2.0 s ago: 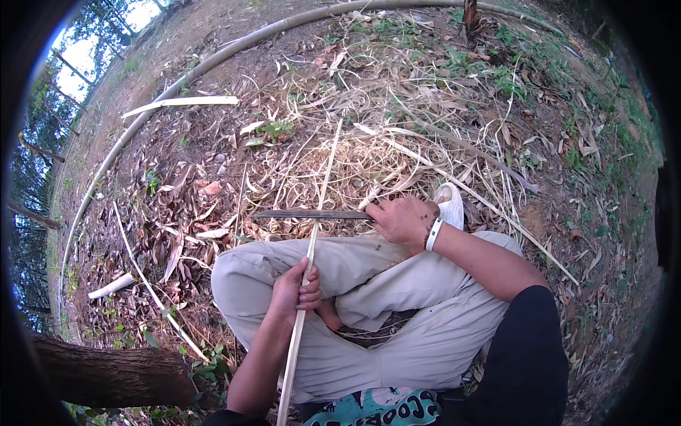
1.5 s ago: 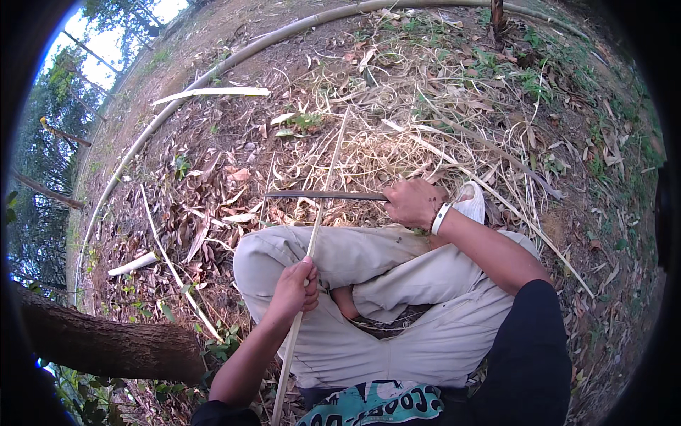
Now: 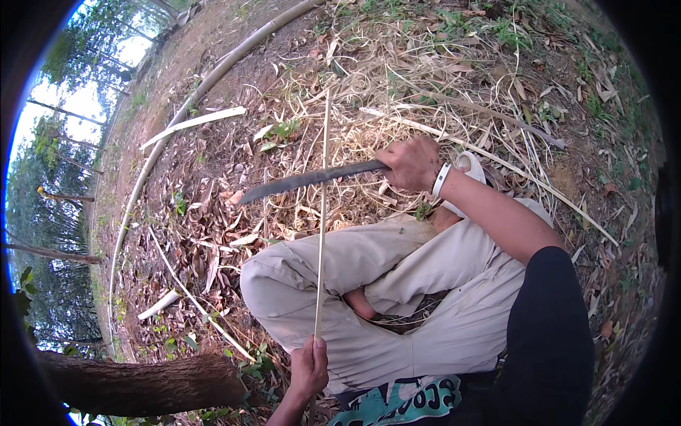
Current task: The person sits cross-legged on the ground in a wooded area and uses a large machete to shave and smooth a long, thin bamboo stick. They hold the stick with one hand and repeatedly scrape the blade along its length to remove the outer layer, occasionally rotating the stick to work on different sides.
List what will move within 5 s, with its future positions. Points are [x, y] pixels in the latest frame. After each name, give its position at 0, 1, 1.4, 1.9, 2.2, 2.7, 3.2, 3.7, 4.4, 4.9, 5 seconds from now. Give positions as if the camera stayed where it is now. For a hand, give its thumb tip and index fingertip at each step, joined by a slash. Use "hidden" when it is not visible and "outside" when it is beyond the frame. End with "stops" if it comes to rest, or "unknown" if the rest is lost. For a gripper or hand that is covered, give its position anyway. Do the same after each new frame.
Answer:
machete: [335, 173] [410, 92] [316, 178] [336, 169] [332, 160] [324, 167] [344, 122] [336, 133] [420, 88] [407, 30] [376, 63]
long thin bamboo stick: [320, 266] [342, 253] [317, 235] [332, 238] [320, 242] [321, 238] [329, 253] [325, 248] [323, 229] [163, 315] [186, 235]
left hand: [318, 339]/[319, 351] [323, 359]/[327, 368] [319, 257]/[335, 266] [329, 270]/[337, 285] [325, 267]/[333, 282] [318, 300]/[325, 316] [319, 324]/[325, 342] [310, 341]/[316, 358] [304, 361]/[311, 377] [237, 253]/[230, 253] [252, 200]/[246, 201]
right hand: [387, 164]/[391, 158] [424, 116]/[429, 118] [379, 176]/[379, 164] [381, 167]/[382, 157] [381, 172]/[384, 164] [385, 154]/[389, 149] [390, 143]/[393, 134] [396, 135]/[399, 130] [424, 113]/[429, 112] [425, 88]/[431, 95] [410, 106]/[416, 110]

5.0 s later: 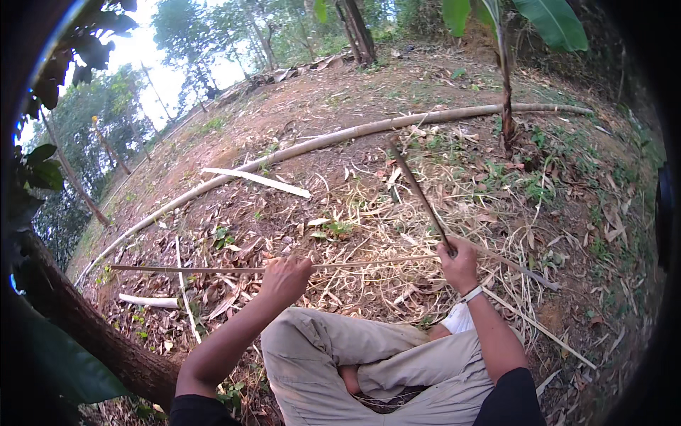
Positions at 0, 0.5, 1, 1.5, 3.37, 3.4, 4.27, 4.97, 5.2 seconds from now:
machete: [428, 209] [439, 253] stops
long thin bamboo stick: [271, 269] [327, 255] [327, 265] [308, 282] stops
left hand: [305, 272]/[300, 270] [315, 254]/[302, 247] [320, 266]/[303, 264] [295, 251]/[284, 256] [283, 257]/[282, 263] [283, 257]/[281, 263] [295, 261]/[296, 265] [300, 259]/[304, 263] [298, 255]/[304, 261]
right hand: [440, 245]/[444, 248] [446, 259]/[452, 254] [242, 331]/[249, 327] [238, 328]/[245, 319] [241, 328]/[244, 323] [239, 330]/[243, 326] [287, 296]/[286, 291] [274, 272]/[281, 249] [265, 280]/[264, 254]

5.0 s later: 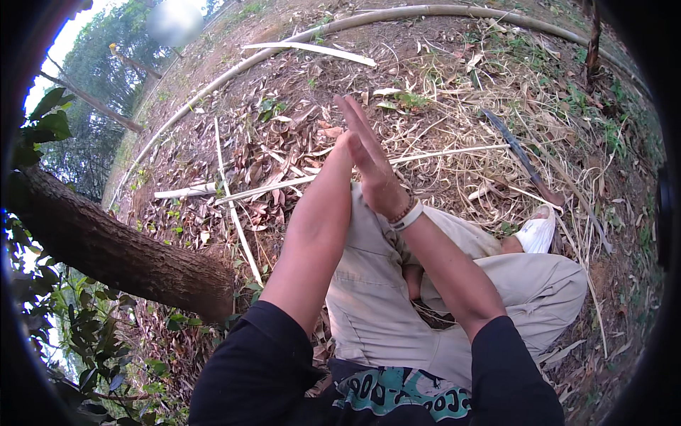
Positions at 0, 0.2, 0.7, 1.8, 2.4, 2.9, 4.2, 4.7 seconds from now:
long thin bamboo stick: [309, 179] [309, 179] [309, 179] [309, 179] [309, 179] [309, 179] [395, 180] [360, 132]
left hand: [368, 129]/[372, 134] [366, 123]/[373, 131] [356, 139]/[369, 143] [367, 126]/[362, 126] [399, 129]/[393, 130] [380, 149]/[375, 150] [376, 192]/[371, 185] [315, 150]/[317, 141]
right hand: [362, 127]/[365, 102] [348, 136]/[340, 108] [386, 133]/[329, 110] [503, 177]/[468, 160] [519, 181]/[489, 162] [503, 179]/[476, 164] [540, 179]/[544, 172] [539, 170]/[543, 178]

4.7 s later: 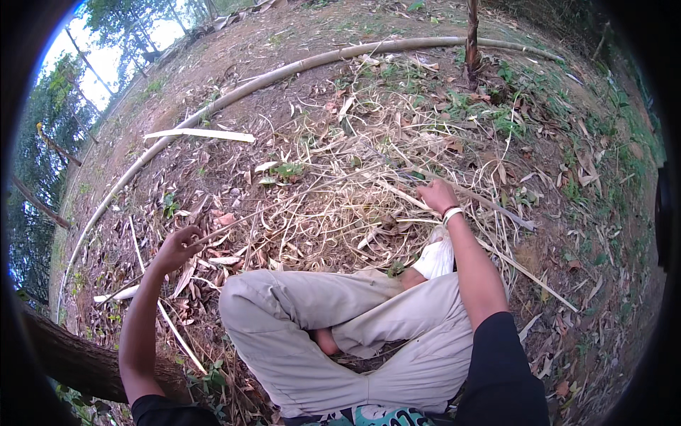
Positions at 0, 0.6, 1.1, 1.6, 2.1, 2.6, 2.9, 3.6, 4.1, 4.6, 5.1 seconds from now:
machete: [410, 177] [400, 154] [331, 225] [314, 247] [441, 127] [318, 242] [310, 261] [326, 243] [319, 251] [395, 152] [319, 241]
long thin bamboo stick: [218, 233] [309, 246] [331, 230] [331, 227] [289, 283] [325, 264] [331, 247] [326, 260] [318, 261] [328, 266] [335, 256]
left hand: [203, 247]/[203, 237] [310, 231]/[320, 235] [335, 229]/[341, 229] [333, 244]/[338, 251] [309, 281]/[320, 282] [343, 244]/[350, 248] [337, 259]/[342, 265] [329, 262]/[335, 270] [322, 258]/[326, 271] [315, 279]/[319, 295] [323, 246]/[333, 256]
right hand: [421, 190]/[428, 195] [418, 180]/[426, 198] [358, 234]/[381, 234] [350, 251]/[375, 240] [452, 158]/[454, 179] [351, 253]/[377, 249] [347, 266]/[373, 254] [352, 251]/[378, 243] [352, 242]/[378, 239] [408, 181]/[422, 196] [345, 253]/[372, 250]

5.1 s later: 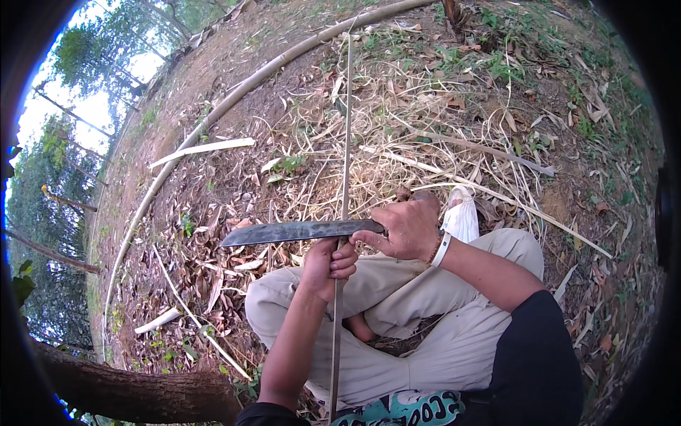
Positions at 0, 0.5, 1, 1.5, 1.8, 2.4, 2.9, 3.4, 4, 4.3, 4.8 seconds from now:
machete: [330, 229] [331, 239] [342, 200] [356, 157] [376, 139] [365, 148] [431, 69] [366, 102] [418, 43] [440, 54] [420, 70]
long thin bamboo stick: [343, 243] [352, 228] [342, 243] [327, 255] [328, 265] [324, 287] [267, 237] [226, 112] [390, 21] [415, 44] [362, 22]
left hand: [337, 233]/[348, 241] [351, 239]/[356, 246] [344, 251]/[349, 264] [317, 306]/[322, 321] [311, 341]/[314, 355] [300, 372]/[303, 384] [268, 248]/[258, 252] [297, 140]/[271, 132] outside [345, 32]/[346, 44] [368, 21]/[369, 24]
right hand: [359, 237]/[388, 228] [361, 242]/[390, 230] [377, 208]/[404, 204] [386, 181]/[412, 184] [395, 164]/[417, 173] [399, 164]/[417, 172] [430, 120]/[441, 132] [390, 152]/[398, 146] [392, 123]/[402, 121] [398, 119]/[409, 119] [398, 117]/[401, 126]

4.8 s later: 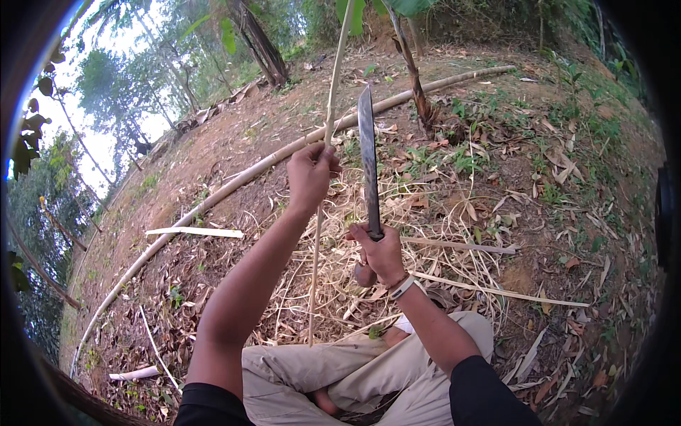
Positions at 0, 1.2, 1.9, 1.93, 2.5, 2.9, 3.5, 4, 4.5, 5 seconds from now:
machete: [371, 186] [364, 200] [355, 202] [352, 204] [298, 257] [302, 270] [298, 309] [291, 321] [307, 308] [290, 328]
long thin bamboo stick: [327, 147] [219, 163] [177, 197] [174, 200] [302, 289] [310, 297] [315, 302] [313, 310] [303, 321] [308, 317]
left hand: [331, 147]/[333, 147] [159, 124]/[164, 124] [151, 125]/[158, 123] [156, 129]/[163, 127] [292, 301]/[296, 303] [302, 311]/[311, 312] [315, 316]/[320, 324] [312, 323]/[316, 332] [302, 334]/[305, 340] [303, 343]/[311, 352]
right hand: [351, 228]/[355, 235] [356, 239]/[360, 245] [352, 247]/[361, 254] [352, 245]/[361, 254] [330, 277]/[351, 278] [330, 287]/[354, 288] [321, 316]/[347, 310] [315, 327]/[342, 317] [337, 305]/[365, 295] [311, 333]/[340, 323]

